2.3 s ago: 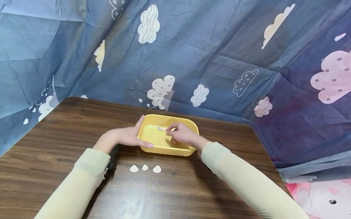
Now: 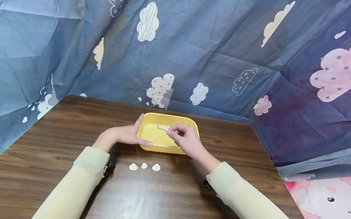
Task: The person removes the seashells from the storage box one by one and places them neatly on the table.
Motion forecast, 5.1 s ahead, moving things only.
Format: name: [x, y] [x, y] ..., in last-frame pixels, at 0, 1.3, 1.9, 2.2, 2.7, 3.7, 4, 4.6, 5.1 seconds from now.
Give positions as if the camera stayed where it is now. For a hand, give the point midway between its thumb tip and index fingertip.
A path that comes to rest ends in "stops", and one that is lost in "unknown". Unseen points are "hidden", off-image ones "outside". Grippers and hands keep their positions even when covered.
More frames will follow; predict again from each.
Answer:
small white seashell: [166, 130] [165, 167] [164, 167] [165, 167] stops
right hand: [173, 134] [173, 170] [173, 170] [173, 169] [176, 172] [171, 170] stops

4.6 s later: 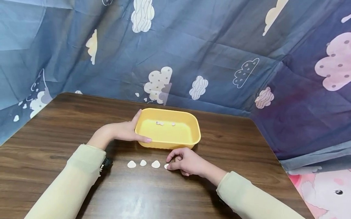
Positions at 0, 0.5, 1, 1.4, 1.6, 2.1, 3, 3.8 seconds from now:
small white seashell: [161, 123] [161, 123] [161, 123] [161, 123] [161, 123] [162, 124] [167, 115] [177, 137]
right hand: [172, 167] [172, 166] [169, 163] [169, 119] [169, 117] [167, 124] [171, 117] [181, 140]

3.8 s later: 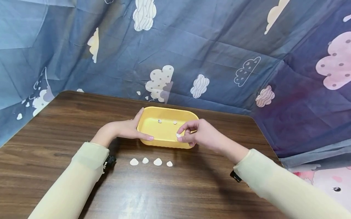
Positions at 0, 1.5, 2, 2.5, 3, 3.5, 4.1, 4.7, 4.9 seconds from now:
small white seashell: [179, 136] [178, 163] stops
right hand: [183, 138] [183, 166] [184, 166] [185, 164] [183, 164] [183, 166] [180, 142] [179, 121] [179, 124]

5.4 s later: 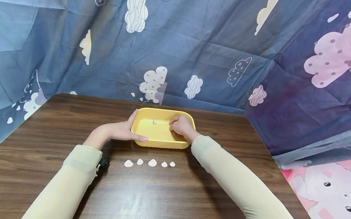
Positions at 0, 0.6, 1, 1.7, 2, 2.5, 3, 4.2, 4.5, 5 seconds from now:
small white seashell: [170, 126] hidden hidden [177, 140] [175, 148] [180, 155] [182, 153] [181, 165] stops
right hand: [175, 128] [174, 117] [172, 115] [180, 141] [181, 148] [184, 157] [186, 156] [187, 165] stops

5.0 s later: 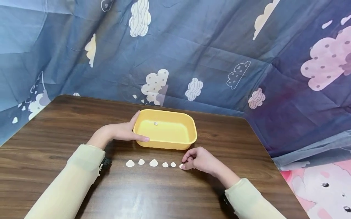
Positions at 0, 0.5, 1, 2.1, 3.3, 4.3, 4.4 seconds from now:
right hand: [187, 166] [187, 167] [186, 164] [177, 135] [155, 121] [157, 128] [158, 129]

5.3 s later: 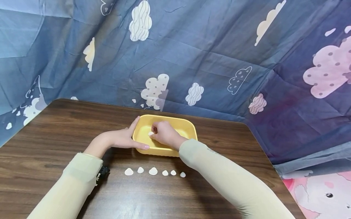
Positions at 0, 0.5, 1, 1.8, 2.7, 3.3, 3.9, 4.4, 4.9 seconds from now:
larger white seashell: [151, 134] [155, 134] [168, 132] [183, 158] [188, 172] [189, 173] stops
right hand: [157, 135] [159, 134] [170, 135] [187, 159] [192, 175] [193, 175] [194, 176] stops

